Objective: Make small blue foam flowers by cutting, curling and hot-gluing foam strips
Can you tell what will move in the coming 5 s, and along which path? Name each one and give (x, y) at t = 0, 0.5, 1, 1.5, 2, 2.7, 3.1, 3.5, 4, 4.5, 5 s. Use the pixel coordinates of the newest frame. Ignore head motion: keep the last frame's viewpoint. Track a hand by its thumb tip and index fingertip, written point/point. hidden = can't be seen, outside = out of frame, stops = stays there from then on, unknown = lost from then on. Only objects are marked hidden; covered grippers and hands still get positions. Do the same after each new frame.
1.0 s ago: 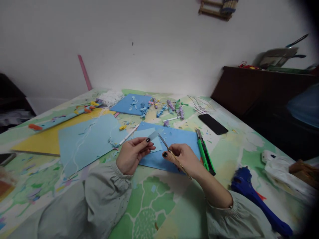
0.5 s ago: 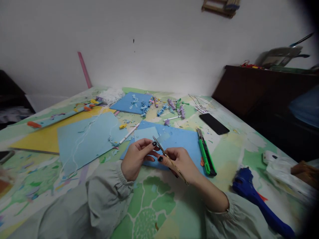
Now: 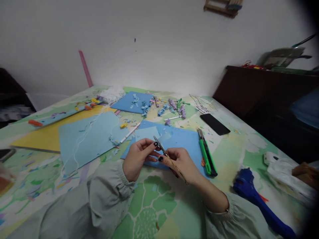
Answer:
gold-handled scissors: (166, 155) (166, 155) (167, 155) (167, 156) (174, 150) (167, 153) (167, 153) (168, 154) (168, 154) (168, 155) (175, 149)
small light blue foam strip: (158, 141) (158, 141) (158, 141) (157, 143) (158, 147) (159, 145) (159, 147) (160, 149) (160, 149) (160, 150) (163, 147)
left hand: (159, 144)/(157, 146) (159, 144)/(157, 146) (159, 143)/(157, 146) (159, 144)/(156, 147) (162, 149)/(156, 151) (158, 144)/(156, 141) (159, 145)/(156, 141) (158, 144)/(156, 140) (157, 144)/(154, 139) (157, 143)/(153, 140) (160, 148)/(161, 146)
right hand: (157, 157)/(170, 165) (157, 157)/(169, 165) (157, 157)/(170, 165) (157, 157)/(171, 165) (165, 145)/(171, 157) (163, 156)/(169, 158) (163, 157)/(168, 158) (164, 155)/(169, 158) (164, 156)/(170, 159) (165, 156)/(170, 159) (166, 148)/(167, 155)

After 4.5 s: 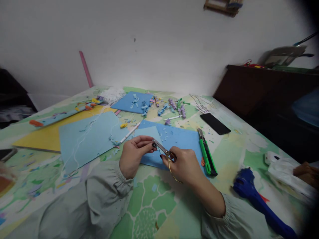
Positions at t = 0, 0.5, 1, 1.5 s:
gold-handled scissors: (167, 155) (175, 149) (175, 148) (167, 152)
left hand: (156, 143)/(153, 139) (159, 148)/(160, 145) (163, 151)/(163, 148) (158, 144)/(157, 144)
right hand: (164, 156)/(170, 159) (166, 148)/(166, 155) (167, 149)/(166, 152) (161, 156)/(167, 158)

